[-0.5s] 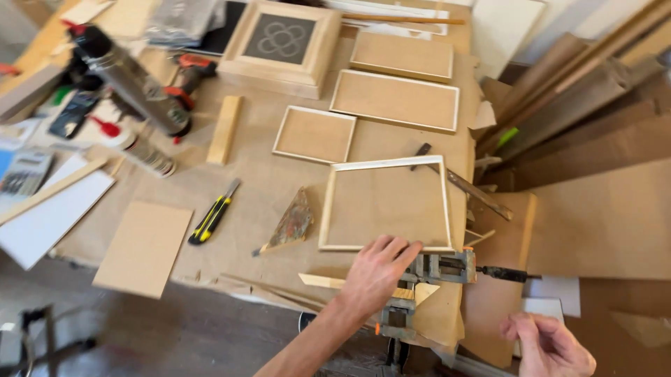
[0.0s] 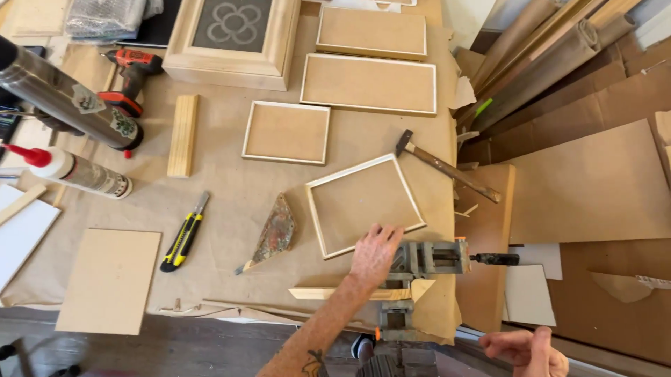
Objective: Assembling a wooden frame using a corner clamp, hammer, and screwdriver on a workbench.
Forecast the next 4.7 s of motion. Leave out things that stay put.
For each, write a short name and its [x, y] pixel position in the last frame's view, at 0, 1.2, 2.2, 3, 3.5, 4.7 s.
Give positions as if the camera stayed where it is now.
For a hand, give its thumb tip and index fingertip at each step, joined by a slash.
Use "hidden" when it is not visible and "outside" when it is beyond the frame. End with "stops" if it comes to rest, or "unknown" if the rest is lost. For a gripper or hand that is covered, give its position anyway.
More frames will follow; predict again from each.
thin rectangular wooden frame: [365, 206] [351, 208] [351, 207] [355, 207] [352, 204] [402, 147]
brown MDF backing board: [109, 281] [93, 292] [357, 200] [355, 202] [351, 203] [402, 146]
wooden-handled hammer: [446, 168] [446, 168] [446, 168] [446, 168] [446, 168] [456, 209]
left hand: [384, 251]/[400, 230] [88, 334]/[81, 338] [339, 259]/[321, 228] [333, 260]/[323, 229] [333, 260]/[323, 229] [361, 181]/[355, 164]

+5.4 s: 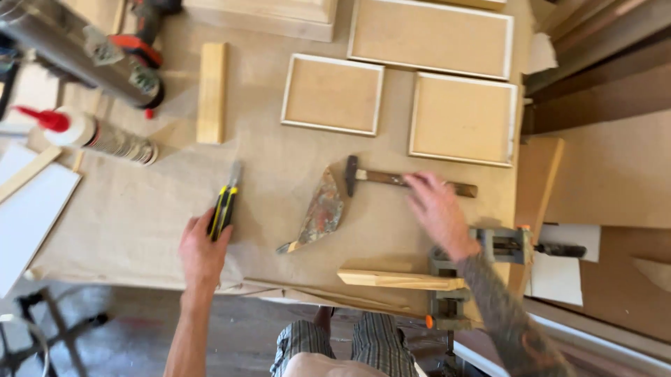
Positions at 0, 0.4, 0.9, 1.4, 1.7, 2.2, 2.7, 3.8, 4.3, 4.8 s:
yellow and black utility knife: [223, 208] [467, 330] [504, 332] [490, 334] [501, 332] [511, 324] [560, 348] outside [278, 259] [207, 263]
left hand: [231, 233]/[216, 211] [445, 348]/[438, 299] [435, 301]/[443, 280] [438, 301]/[446, 280] [437, 302]/[445, 280] [438, 303]/[446, 284] [453, 316]/[453, 284] outside outside outside
right hand: [404, 205]/[402, 185] [470, 324]/[471, 306] [490, 318]/[498, 297] [477, 320]/[484, 293] [484, 325]/[485, 301] [488, 315]/[490, 299] [527, 341]/[526, 320] outside [253, 271]/[247, 249] [216, 240]/[197, 215]

